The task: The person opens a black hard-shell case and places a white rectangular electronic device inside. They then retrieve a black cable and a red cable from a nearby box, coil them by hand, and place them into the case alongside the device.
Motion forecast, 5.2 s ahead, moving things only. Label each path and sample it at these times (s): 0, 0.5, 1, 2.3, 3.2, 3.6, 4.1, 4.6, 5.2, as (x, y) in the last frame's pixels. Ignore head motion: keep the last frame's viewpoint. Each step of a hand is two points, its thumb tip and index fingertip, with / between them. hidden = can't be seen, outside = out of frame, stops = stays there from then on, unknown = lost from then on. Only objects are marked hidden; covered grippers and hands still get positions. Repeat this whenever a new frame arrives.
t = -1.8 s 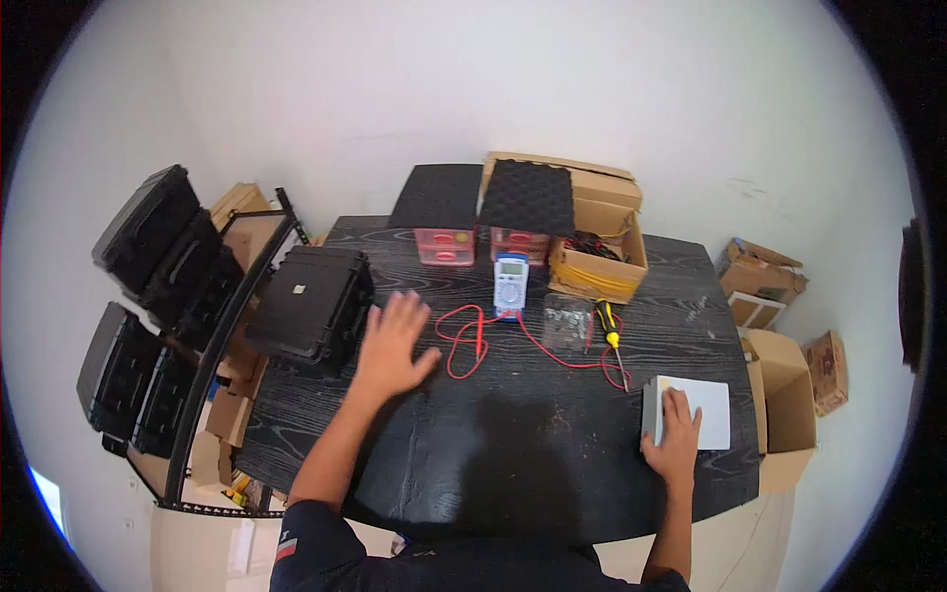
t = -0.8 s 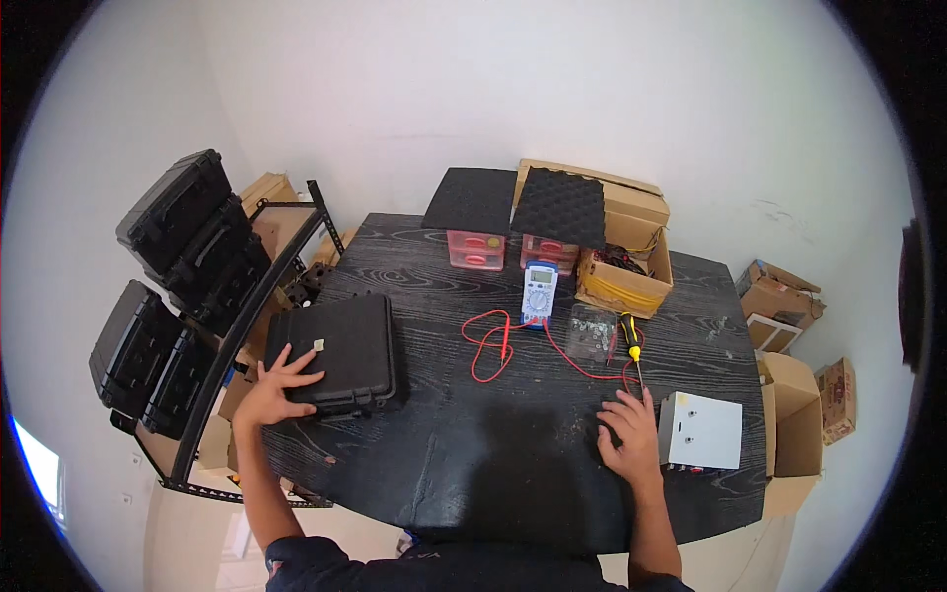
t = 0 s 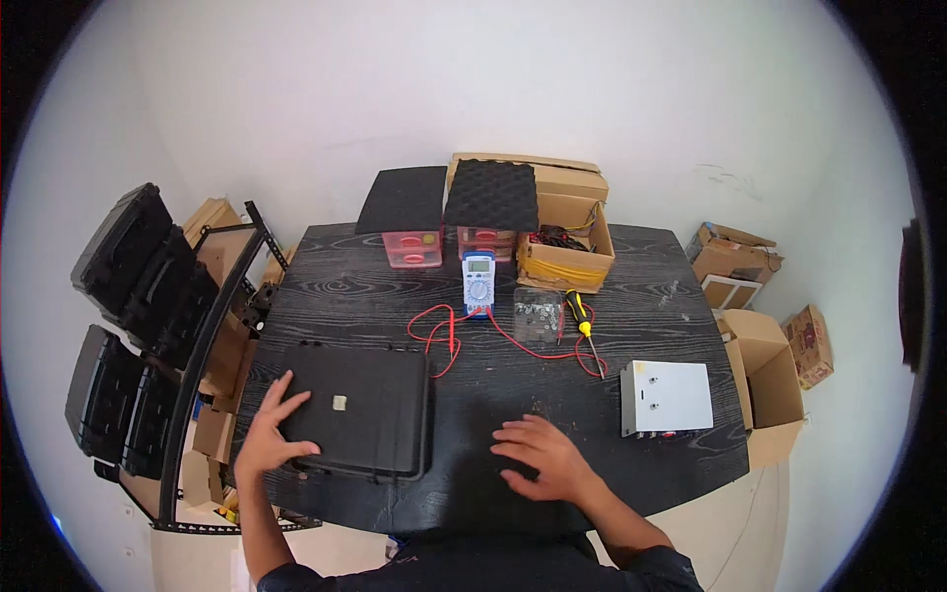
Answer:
black hard-shell case: (360, 410) (465, 421) (495, 386) (498, 364) (492, 327) stops
flat black foam sheet: (404, 200) (404, 200) (404, 200) (404, 200) (404, 200) (376, 161) (485, 312) (500, 389) (500, 394)
black egg-crate foam sheet: (491, 194) (491, 194) (491, 194) (491, 194) (491, 194) (491, 194) (491, 194) (497, 194) (522, 106)
left hand: (325, 458)/(308, 394) (418, 486)/(430, 432) (454, 450)/(463, 415) (421, 446)/(430, 403) (374, 230)/(391, 234) (339, 200)/(356, 195) (417, 323)/(398, 319) (456, 395)/(455, 357) (459, 424)/(455, 380)
right hand: (505, 475)/(493, 449) (512, 501)/(500, 467) (544, 460)/(522, 428) (572, 450)/(563, 404) (563, 316)/(571, 298) (564, 319)/(572, 301) (597, 232)/(570, 237) (554, 196)/(531, 218) (600, 143)/(608, 140)

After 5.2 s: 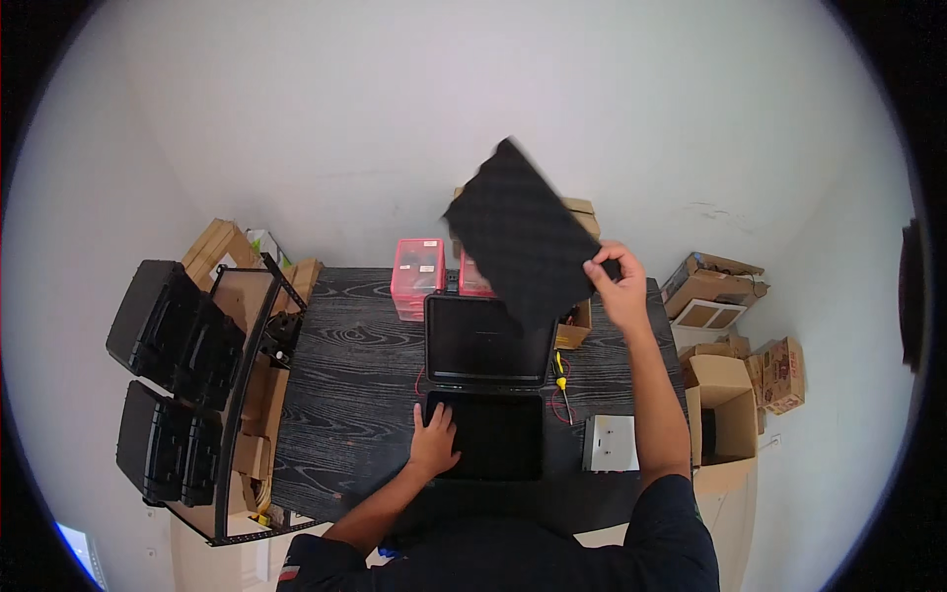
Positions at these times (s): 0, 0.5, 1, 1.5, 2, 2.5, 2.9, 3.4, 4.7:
black egg-crate foam sheet: (521, 234) (490, 340) stops
black foam frame insert: (709, 434) (709, 434) (709, 434) (709, 434) (709, 434) (703, 429) (692, 431) (701, 431) (503, 422)
left hand: (457, 453)/(455, 420) (468, 435)/(461, 405) (461, 411)/(462, 380) (460, 412)/(461, 379) (455, 420)/(455, 380) (431, 428)/(430, 382) (421, 430)/(424, 384) (426, 431)/(427, 383) (456, 429)/(435, 380)
right hand: (585, 264)/(593, 263) (541, 322)/(538, 315) (538, 375)/(544, 366) (517, 394)/(517, 377) (595, 402)/(607, 377) (690, 421)/(704, 413) (667, 422)/(673, 407) (675, 421)/(691, 412) (457, 386)/(482, 357)

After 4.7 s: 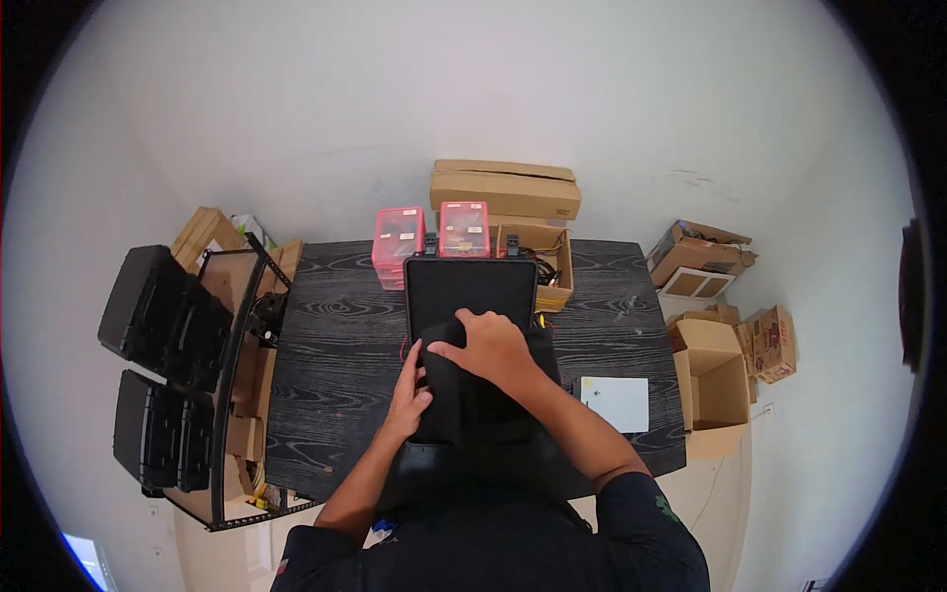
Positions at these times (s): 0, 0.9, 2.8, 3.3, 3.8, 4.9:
black foam frame insert: (485, 382) (469, 396) stops
white rectangular electronic device: (613, 404) (613, 404) (613, 404) (607, 399) (484, 390) (473, 404)
left hand: (438, 390)/(417, 344) (423, 396)/(398, 357) (453, 420)/(444, 386) (427, 402)/(420, 373) stops
right hand: (437, 346)/(461, 316) (530, 384)/(536, 342) (600, 441)/(598, 381) (613, 434)/(599, 377) (498, 429)/(479, 358) (479, 437)/(452, 389)

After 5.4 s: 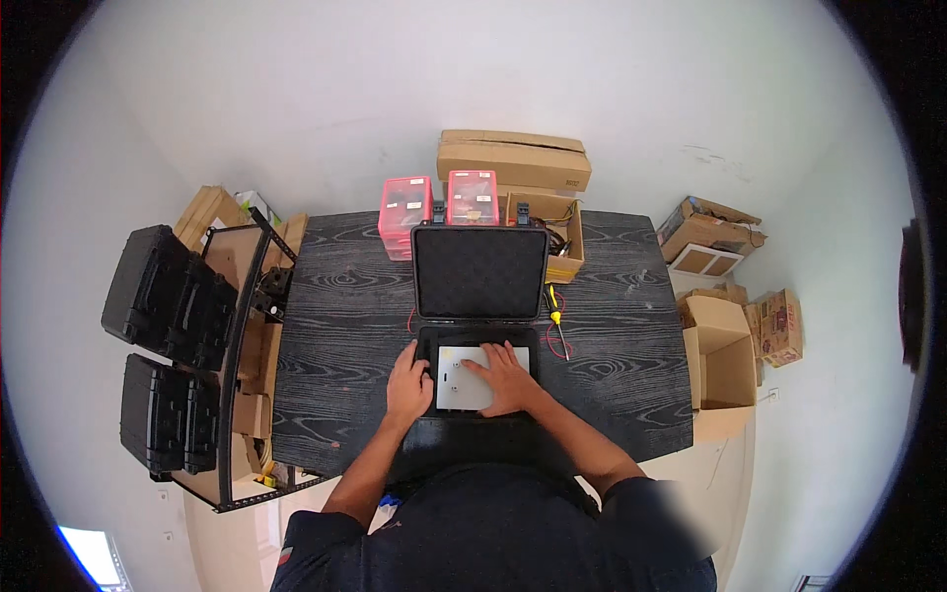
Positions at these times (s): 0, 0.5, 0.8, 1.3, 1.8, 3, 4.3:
black cable: hidden hidden (558, 241) (544, 237) (545, 234) (539, 332) (479, 370)
left hand: (427, 376)/(426, 365) (436, 379)/(427, 373) (445, 382)/(439, 359) (456, 388)/(450, 358) (456, 388)/(450, 357) (511, 351)/(512, 330) (475, 351)/(487, 281)
right hand: (485, 410)/(464, 360) (494, 402)/(485, 375) (560, 281)/(562, 275) (548, 247)/(553, 249) (549, 248)/(548, 244) (577, 332)/(570, 328) (487, 376)/(476, 350)

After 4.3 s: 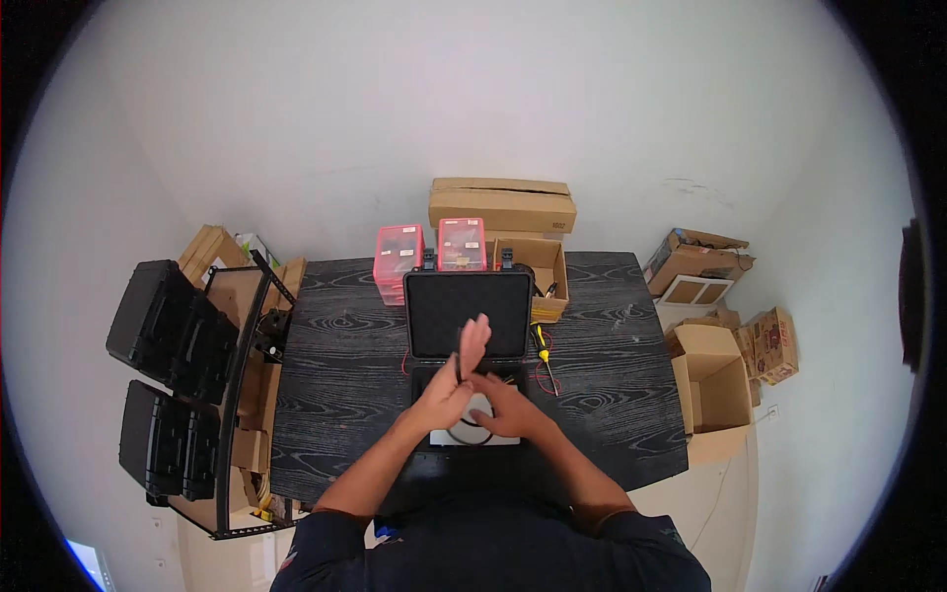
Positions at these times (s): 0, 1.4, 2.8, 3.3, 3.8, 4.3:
black cable: (468, 404) (470, 385) (456, 387) (473, 401) (468, 418) (458, 399)
left hand: (464, 387)/(472, 322) (435, 337)/(438, 315) (459, 367)/(480, 342) (480, 395)/(494, 391) (468, 406)/(467, 438) (456, 387)/(459, 398)
right hand: (476, 411)/(465, 387) (504, 365)/(475, 364) (469, 394)/(468, 379) (494, 449)/(476, 438) (482, 406)/(467, 391) (481, 375)/(466, 372)

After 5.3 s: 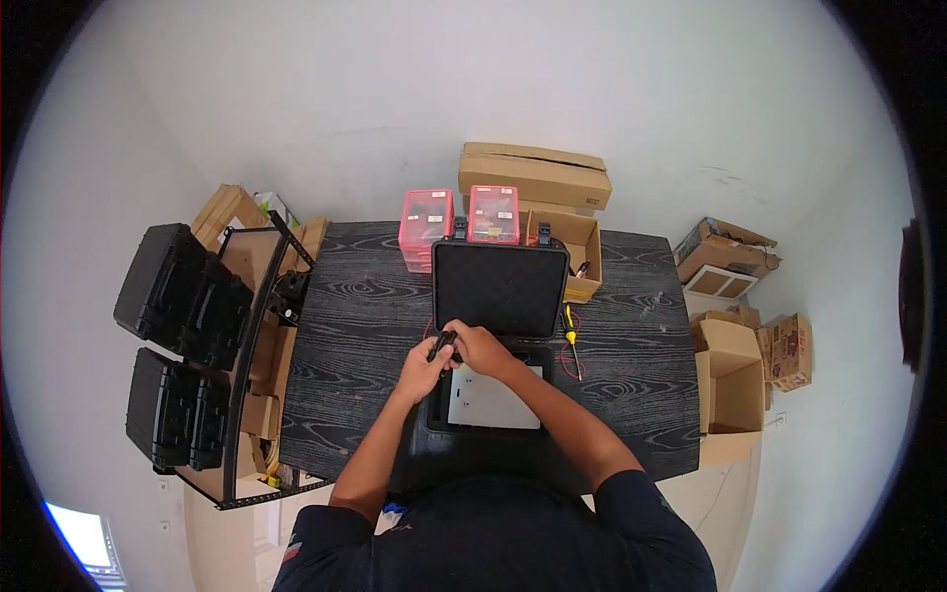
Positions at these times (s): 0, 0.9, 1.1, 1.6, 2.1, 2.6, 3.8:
black cable: (441, 349) (447, 363) (455, 370) (445, 364) (444, 364) (463, 353) (482, 356)
left hand: (450, 346)/(452, 350) (457, 364)/(445, 352) (464, 382)/(451, 362) (451, 375)/(437, 347) (446, 377)/(434, 349) (451, 369)/(451, 349) (465, 370)/(458, 354)
right hand: (454, 340)/(448, 331) (459, 353)/(448, 343) (467, 354)/(454, 345) (454, 350)/(443, 344) (473, 349)/(470, 342) (494, 360)/(486, 355) (513, 364)/(510, 359)

